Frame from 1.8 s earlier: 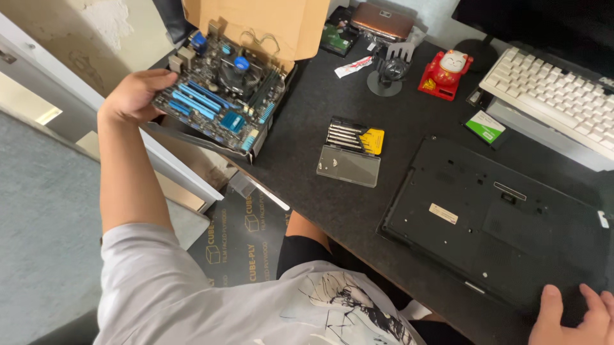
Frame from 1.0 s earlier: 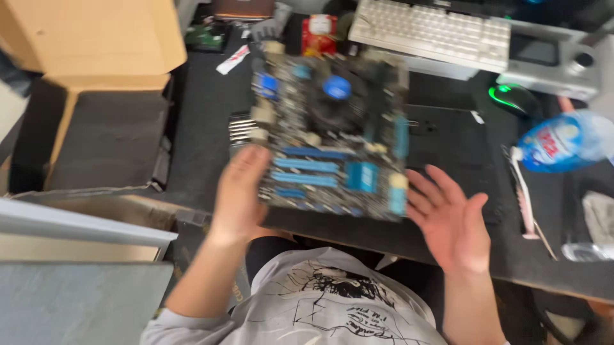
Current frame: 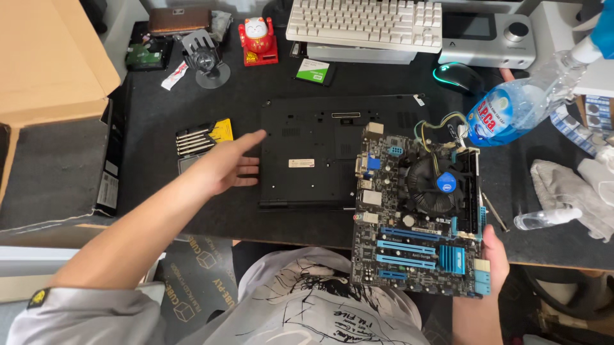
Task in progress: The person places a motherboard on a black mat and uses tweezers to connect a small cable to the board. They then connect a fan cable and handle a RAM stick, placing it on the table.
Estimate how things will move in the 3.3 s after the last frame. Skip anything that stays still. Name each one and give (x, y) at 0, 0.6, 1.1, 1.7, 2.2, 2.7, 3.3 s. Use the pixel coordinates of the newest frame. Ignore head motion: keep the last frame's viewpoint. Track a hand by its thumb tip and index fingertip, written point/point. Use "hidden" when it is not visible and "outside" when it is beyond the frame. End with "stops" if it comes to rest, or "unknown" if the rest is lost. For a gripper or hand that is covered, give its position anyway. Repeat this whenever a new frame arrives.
motherboard with CPU fan and blue slots: (419, 213) (440, 243) (460, 271) (487, 261) (493, 209) (459, 162) (386, 152)
black laptop: (331, 151) (345, 149) (347, 177) (353, 211) (349, 212) (295, 232) (241, 290)
left hand: (265, 140)/(262, 149) (323, 141)/(312, 102) (345, 153)/(326, 118) (258, 262)/(253, 272) (318, 276)/(321, 255) (241, 297)/(253, 276) outside/(200, 343)
right hand: (489, 231)/(457, 213) (509, 265)/(478, 241) (538, 305)/(507, 276) (568, 291)/(537, 258) (579, 250)/(550, 218) (542, 180)/(507, 154) (444, 148)/(428, 141)

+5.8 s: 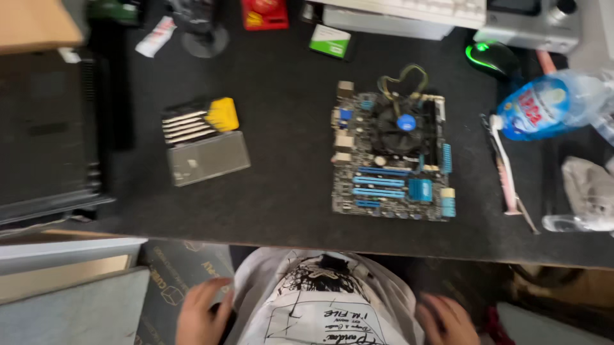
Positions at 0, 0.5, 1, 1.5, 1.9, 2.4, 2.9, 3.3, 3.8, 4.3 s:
black laptop: (40, 134) (40, 134) (40, 134) (40, 134) (40, 134) (40, 134) outside outside outside outside
black square mat: hidden hidden hidden hidden hidden hidden hidden hidden (17, 208) outside

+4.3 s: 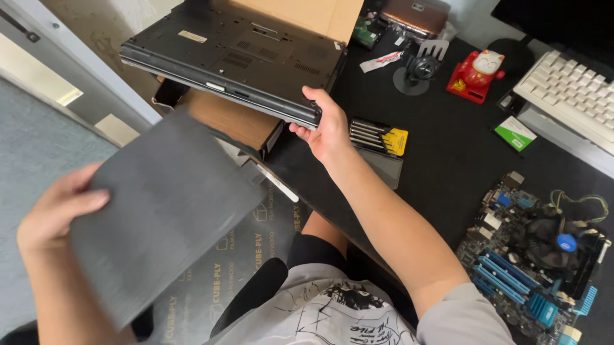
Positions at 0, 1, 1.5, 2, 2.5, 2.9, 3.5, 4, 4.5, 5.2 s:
motherboard with CPU fan and blue slots: (532, 261) (532, 261) (532, 261) (531, 254) (548, 266) outside (525, 261) (513, 259) (517, 258) (511, 253)
black laptop: (240, 53) (275, 82) stops
black square mat: (165, 216) (394, 187) (409, 208) (411, 212) (421, 216) (493, 259) (447, 244) hidden hidden hidden
left hand: (114, 198)/(136, 175) (336, 193)/(341, 191) (368, 206)/(355, 178) (371, 213)/(358, 184) (380, 214)/(374, 183) (437, 284)/(435, 202) (441, 290)/(446, 232) (446, 291)/(443, 248) (443, 288)/(448, 249) (440, 287)/(438, 248)
right hand: (307, 96)/(306, 98) (567, 227)/(582, 219) (603, 301)/(602, 302) outside/(595, 274) (610, 292)/outside outside (597, 293)/(589, 288) (584, 290)/(578, 286) (577, 282)/(583, 280) (567, 278)/(575, 278)

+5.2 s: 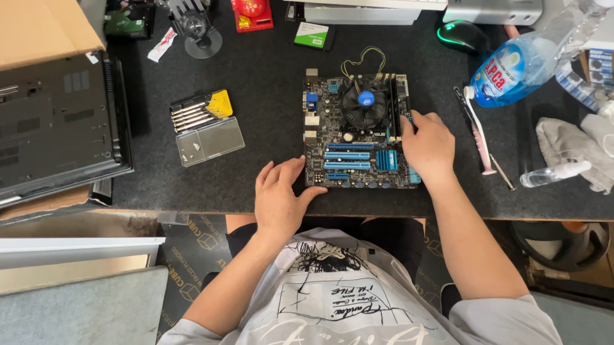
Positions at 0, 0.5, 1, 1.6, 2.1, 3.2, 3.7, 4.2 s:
motherboard with CPU fan and blue slots: (359, 132) (348, 133) (340, 127) (337, 128) (336, 128) (337, 134) stops
left hand: (327, 196)/(302, 168) (269, 194)/(237, 165) (288, 160)/(278, 147) (284, 137)/(271, 127) (284, 126)/(273, 119) (291, 125)/(276, 120) (253, 99)/(248, 87) (292, 190)/(291, 166)
right hand: (405, 122)/(414, 118) (431, 137)/(434, 132) (415, 111)/(414, 106) (417, 129)/(410, 124) (395, 140)/(393, 129) (406, 136)/(402, 135) (387, 219)/(376, 201) (414, 120)/(403, 119)

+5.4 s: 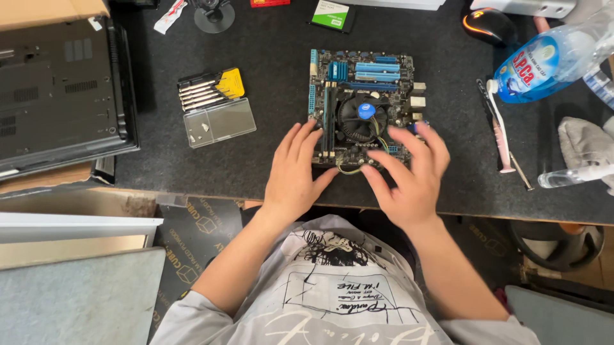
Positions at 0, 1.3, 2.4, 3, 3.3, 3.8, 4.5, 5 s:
metal tweezers: (486, 105) (486, 105) (481, 88) (434, 152) (401, 198) (375, 185) (364, 191) (355, 195)
left hand: (337, 175)/(322, 136) (341, 191)/(340, 174) (343, 187)/(337, 185) (343, 185)/(337, 187) (342, 183)/(340, 172) (350, 140)/(339, 141) (342, 148)/(333, 135) (348, 183)/(347, 176)
right hand: (365, 167)/(373, 157) (342, 165)/(343, 162) (479, 108)/(496, 103) (517, 84)/(525, 78) (407, 205)/(411, 203) (366, 188)/(373, 186) (348, 170)/(350, 164) (345, 191)/(348, 186)

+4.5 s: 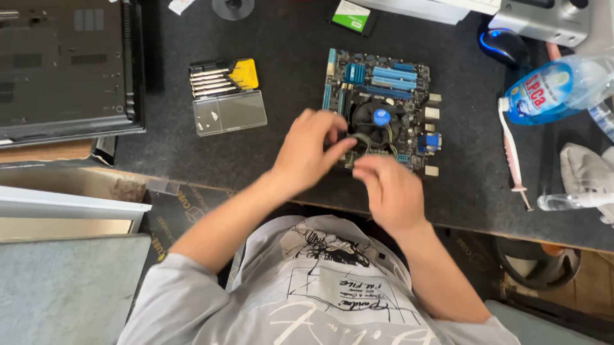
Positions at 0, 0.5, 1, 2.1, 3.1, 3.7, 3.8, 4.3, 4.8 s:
metal tweezers: (377, 194) (368, 197) (361, 190) (357, 192) stops
left hand: (354, 149)/(346, 136) (357, 185)/(357, 177) (352, 180)/(351, 180) stops
right hand: (358, 172)/(361, 166) (355, 193)/(359, 188) (361, 166)/(363, 162) (348, 161)/(358, 165) (349, 156)/(359, 162) (350, 160)/(358, 167) (353, 165)/(361, 170) (354, 162)/(361, 168) (352, 155)/(360, 163)

